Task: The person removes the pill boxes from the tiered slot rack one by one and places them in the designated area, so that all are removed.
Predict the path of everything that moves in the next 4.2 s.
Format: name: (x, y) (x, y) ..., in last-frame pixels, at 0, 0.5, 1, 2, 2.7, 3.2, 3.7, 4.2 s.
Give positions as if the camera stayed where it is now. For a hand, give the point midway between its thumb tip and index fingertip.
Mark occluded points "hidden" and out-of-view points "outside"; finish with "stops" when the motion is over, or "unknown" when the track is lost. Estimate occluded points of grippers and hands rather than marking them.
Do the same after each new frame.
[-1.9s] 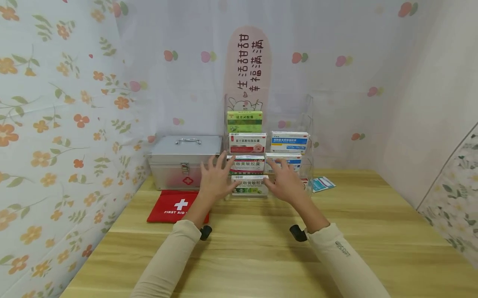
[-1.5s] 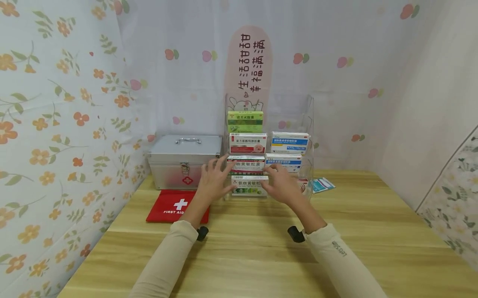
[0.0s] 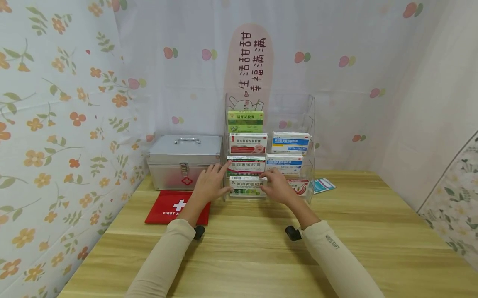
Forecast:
white and green pill box: (247, 186) (247, 186) (246, 186) (245, 185) (249, 181) (253, 179) (259, 180) (263, 184)
right hand: (261, 184) (262, 185) (263, 187) (262, 186) (264, 182) (269, 180) (276, 180) (281, 184)

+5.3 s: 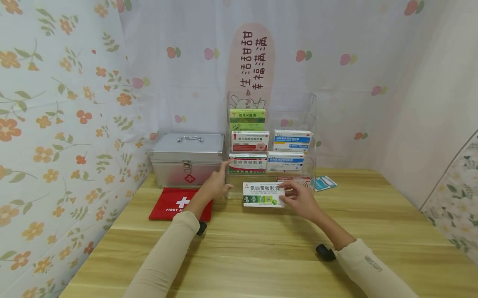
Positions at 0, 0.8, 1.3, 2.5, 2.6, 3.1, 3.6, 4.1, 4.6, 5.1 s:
white and green pill box: (264, 195) (260, 201) (257, 202) (248, 204) stops
right hand: (282, 193) (279, 198) (274, 200) (265, 201) (265, 201) (265, 202) (273, 200) (289, 189) (299, 182) (299, 182)

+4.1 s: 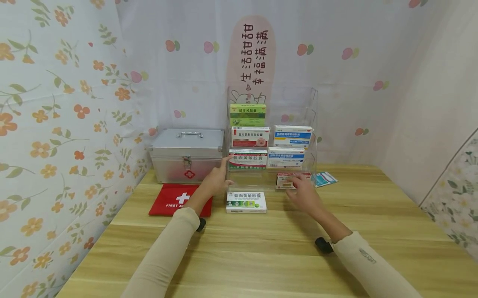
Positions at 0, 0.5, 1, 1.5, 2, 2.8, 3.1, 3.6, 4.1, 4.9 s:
white pill box with red arc: (293, 180) (293, 181) (291, 182) (290, 183) (288, 182) (287, 182) (286, 181) (284, 178) (282, 174) (287, 181)
right hand: (289, 185) (299, 178) (299, 179) (299, 184) (299, 187) (299, 185) (298, 183) (298, 177) (295, 174) (303, 178)

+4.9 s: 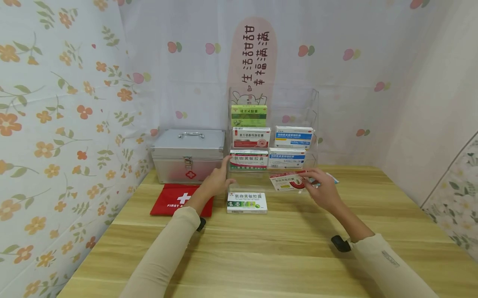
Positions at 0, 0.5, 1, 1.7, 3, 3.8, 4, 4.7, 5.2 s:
white pill box with red arc: (288, 181) (290, 188) (290, 195) (285, 200) stops
right hand: (304, 179) (307, 184) (305, 190) (300, 196) (300, 197) (303, 190) (302, 185) (301, 169) (301, 161)

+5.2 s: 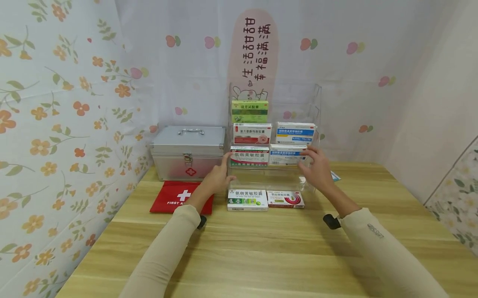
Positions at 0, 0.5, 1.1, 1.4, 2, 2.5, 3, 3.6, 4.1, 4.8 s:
right hand: (303, 158) (300, 155) (300, 153) (302, 154) (301, 157) (302, 157) (300, 158) (302, 152) (302, 149) (309, 151)

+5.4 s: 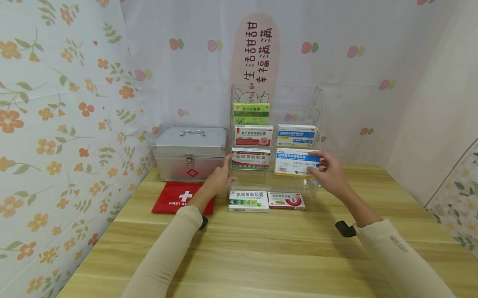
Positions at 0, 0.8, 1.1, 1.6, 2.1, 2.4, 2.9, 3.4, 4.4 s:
white and blue pill box: (297, 162) (303, 176) (307, 184) (315, 190) (322, 196) (325, 199) (329, 203) (326, 203) (324, 205)
right hand: (312, 161) (318, 173) (321, 180) (329, 185) (335, 189) (339, 191) (341, 195) (339, 196) (336, 200)

